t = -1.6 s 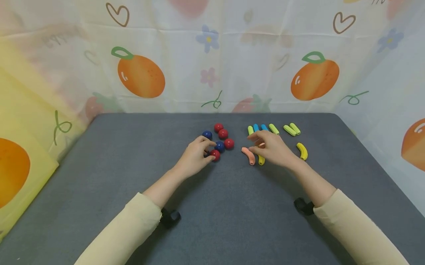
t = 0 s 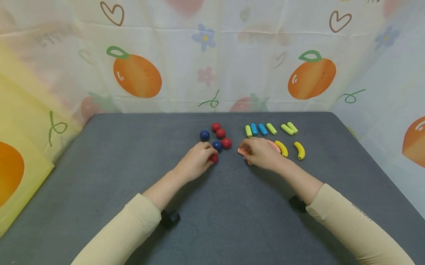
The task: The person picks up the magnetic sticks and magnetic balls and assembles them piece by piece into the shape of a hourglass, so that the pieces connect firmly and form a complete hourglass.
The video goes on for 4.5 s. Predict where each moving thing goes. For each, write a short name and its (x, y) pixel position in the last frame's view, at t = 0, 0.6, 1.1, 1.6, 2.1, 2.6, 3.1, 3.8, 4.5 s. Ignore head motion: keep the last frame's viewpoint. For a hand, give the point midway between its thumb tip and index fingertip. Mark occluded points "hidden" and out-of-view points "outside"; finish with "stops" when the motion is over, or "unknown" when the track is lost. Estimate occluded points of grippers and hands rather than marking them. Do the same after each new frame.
red magnetic ball: (213, 158) (217, 157) (218, 165) (212, 183) (213, 183) (213, 183) (213, 183) (212, 186) (211, 191)
pink curved magnetic stick: (244, 154) (243, 155) (243, 155) (242, 156) (242, 156) (236, 160) (225, 172) (223, 173) (219, 174)
left hand: (211, 157) (216, 157) (216, 166) (209, 182) (212, 182) (212, 183) (212, 183) (214, 174) (213, 175)
right hand: (237, 152) (236, 155) (236, 154) (235, 155) (235, 155) (229, 160) (219, 173) (216, 173) (216, 173)

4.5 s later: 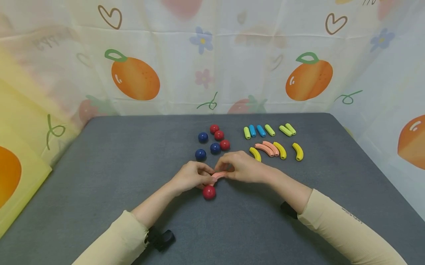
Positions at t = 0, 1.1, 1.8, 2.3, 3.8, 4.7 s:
red magnetic ball: (209, 193) (207, 197) (212, 203) (214, 203) stops
pink curved magnetic stick: (217, 176) (212, 180) (206, 188) stops
dark blue magnetic ball: (201, 155) (201, 155) (201, 155) (200, 156) (213, 171) (211, 173)
right hand: (214, 174) (221, 155) (197, 152) (195, 157) (208, 172) (222, 159)

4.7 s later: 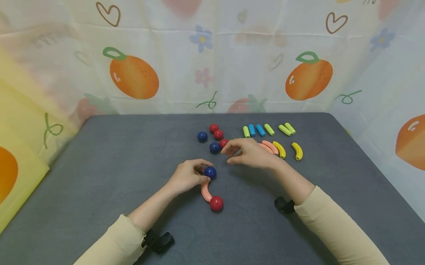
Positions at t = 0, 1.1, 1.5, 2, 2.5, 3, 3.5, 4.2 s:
red magnetic ball: (216, 204) (223, 201) (225, 200) (225, 200) (225, 200) (225, 199) (228, 200) (234, 201)
pink curved magnetic stick: (205, 191) (208, 192) (208, 192) (209, 192) (208, 192) (209, 193) (210, 193) (215, 200)
dark blue magnetic ball: (210, 173) (208, 174) (207, 174) (207, 174) (207, 174) (207, 174) (207, 175) (207, 183)
yellow curved magnetic stick: hidden (256, 155) (255, 155) (251, 154) (231, 156) (219, 160) (216, 163) (214, 168)
right hand: (221, 158) (250, 151) (247, 152) (247, 154) (228, 155) (214, 160) (213, 162) (211, 166)

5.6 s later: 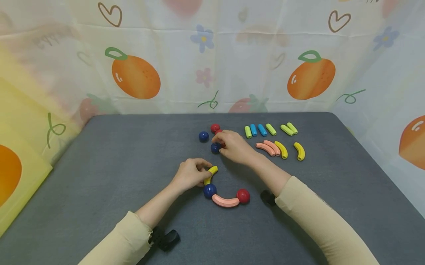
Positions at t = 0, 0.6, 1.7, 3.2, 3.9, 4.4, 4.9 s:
red magnetic ball: (243, 196) (244, 195) (244, 195) (249, 189) (250, 186) (250, 186) (249, 182)
pink curved magnetic stick: (226, 202) (226, 202) (226, 202) (237, 202) (239, 201) (240, 201) (242, 197)
dark blue magnetic ball: (210, 191) (210, 192) (210, 193) (218, 198) (220, 198) stops
yellow curved magnetic stick: (209, 174) (208, 175) (208, 176) (209, 185) stops
dark blue magnetic ball: (216, 148) (216, 148) (220, 164) (216, 168) stops
right hand: (212, 146) (211, 146) (213, 165) (231, 153) (256, 140) (258, 142) (254, 145)

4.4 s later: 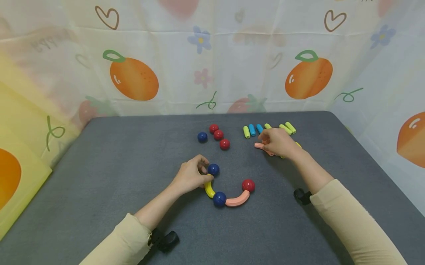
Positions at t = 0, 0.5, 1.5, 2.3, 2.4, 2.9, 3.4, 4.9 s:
red magnetic ball: (248, 185) (248, 182) (248, 181) (247, 182) (247, 182) (247, 182) (247, 181) (247, 177)
pink curved magnetic stick: (238, 201) (240, 197) (240, 196) (240, 197) (240, 197) (240, 197) (240, 197) (249, 195)
dark blue magnetic ball: (220, 199) (221, 197) (221, 197) (221, 198) (221, 198) (221, 198) (222, 198) (233, 205)
yellow curved magnetic stick: (209, 188) (209, 188) (209, 188) (209, 188) (209, 187) (209, 187) (208, 188) (213, 200)
dark blue magnetic ball: (213, 170) (212, 169) (212, 169) (211, 169) (211, 169) (212, 170) (212, 170) (209, 182)
pink curved magnetic stick: (264, 148) (263, 148) (247, 150) (225, 159) (224, 160) (223, 161) (222, 162) (217, 167)
left hand: (208, 172) (209, 171) (209, 172) (209, 172) (209, 172) (209, 171) (212, 163) (210, 170)
right hand: (256, 142) (252, 145) (236, 150) (216, 162) (215, 162) (215, 163) (217, 162) (242, 171)

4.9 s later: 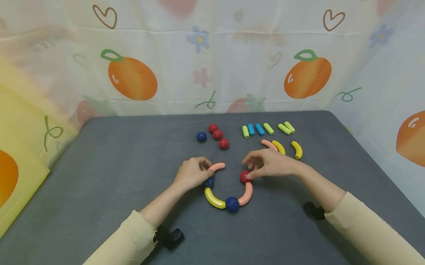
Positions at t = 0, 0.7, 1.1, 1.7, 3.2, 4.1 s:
red magnetic ball: (246, 177) (243, 176) (238, 173) (231, 170) (224, 172) (224, 172)
pink curved magnetic stick: (248, 195) (246, 196) (245, 190) (241, 184) (238, 180) (238, 180)
dark blue magnetic ball: (232, 205) (234, 205) (235, 203) (236, 200) (243, 198) (243, 198)
yellow curved magnetic stick: (212, 200) (214, 202) (215, 204) (218, 204) (226, 208) (226, 208)
dark blue magnetic ball: (209, 182) (207, 185) (206, 187) (206, 188) (208, 197) (209, 200)
pink curved magnetic stick: (216, 167) (214, 168) (212, 170) (213, 171) (210, 179) (208, 182)
right hand: (241, 171) (238, 177) (233, 173) (226, 171) (225, 159) (241, 127)

